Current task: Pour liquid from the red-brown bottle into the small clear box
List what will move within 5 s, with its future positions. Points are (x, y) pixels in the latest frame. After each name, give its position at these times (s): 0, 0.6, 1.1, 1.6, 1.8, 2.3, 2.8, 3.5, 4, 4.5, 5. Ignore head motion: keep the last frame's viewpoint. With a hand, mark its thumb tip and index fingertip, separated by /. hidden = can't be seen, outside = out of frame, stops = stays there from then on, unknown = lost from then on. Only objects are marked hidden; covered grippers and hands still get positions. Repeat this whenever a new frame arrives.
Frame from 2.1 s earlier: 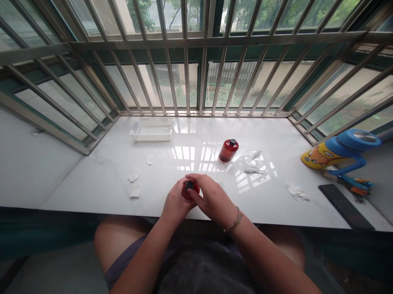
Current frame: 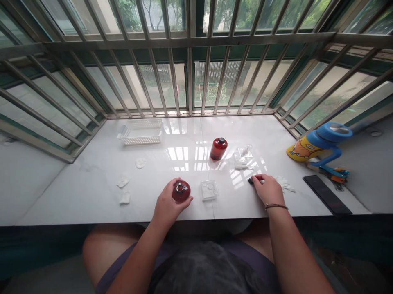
red-brown bottle: (181, 191) (181, 192) (181, 192) (171, 192) (176, 198) (214, 219) (243, 201) (236, 199) (231, 197) (229, 197) (227, 195)
small clear box: (209, 190) (210, 190) (214, 189) (212, 192) (212, 192) (214, 191) (214, 191) (204, 195) (201, 195) (198, 199) (199, 202)
left hand: (189, 197)/(180, 180) (189, 197)/(180, 180) (190, 198)/(178, 179) (182, 198)/(171, 180) (186, 207)/(176, 183) (228, 243)/(216, 196) (222, 206)/(207, 180) (204, 203)/(204, 183) (204, 203)/(197, 186) (201, 210)/(194, 188) (204, 212)/(194, 192)
right hand: (253, 177)/(254, 180) (210, 199)/(212, 177) (213, 198)/(219, 181) (212, 200)/(217, 183) (210, 203)/(217, 181) (207, 233)/(214, 199) (230, 207)/(246, 191) (227, 204)/(240, 189) (222, 204)/(234, 188) (221, 205)/(232, 188) (225, 200)/(229, 181)

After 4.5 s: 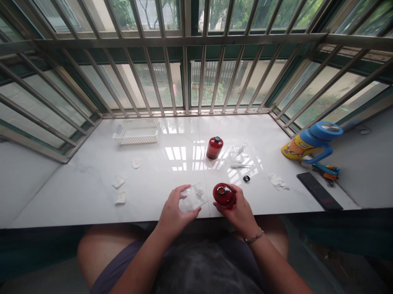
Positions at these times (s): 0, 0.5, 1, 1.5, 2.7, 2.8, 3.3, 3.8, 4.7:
right hand: (216, 203)/(227, 186) (220, 198)/(224, 180) (220, 193)/(218, 179) (225, 191)/(217, 178) (224, 191)/(215, 180) (225, 191)/(215, 179) stops

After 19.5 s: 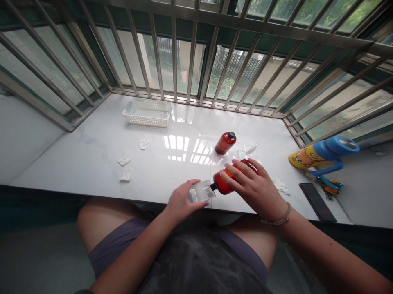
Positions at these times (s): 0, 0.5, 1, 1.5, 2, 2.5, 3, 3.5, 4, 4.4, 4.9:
red-brown bottle: (232, 179) (230, 181) (226, 187) (231, 183) stops
black bottle cap: hidden hidden (252, 178) (252, 178) (252, 178) (251, 179) (247, 179) (241, 178) stops
small clear box: (201, 193) (202, 193) (199, 189) (193, 184) (198, 184) stops
left hand: (206, 203)/(200, 183) (206, 204)/(201, 182) (201, 199)/(196, 178) (194, 192)/(190, 175) (202, 195)/(202, 180) (229, 209)/(240, 187) (223, 203)/(242, 187) stops
right hand: (235, 179)/(221, 175) (235, 180)/(221, 175) (223, 194)/(228, 176) (220, 195)/(231, 175) (250, 181)/(255, 175) (250, 183)/(248, 174) (248, 184)/(241, 177) (241, 182)/(238, 167) (240, 182)/(236, 176) (238, 183)/(235, 177) (246, 185)/(249, 183)

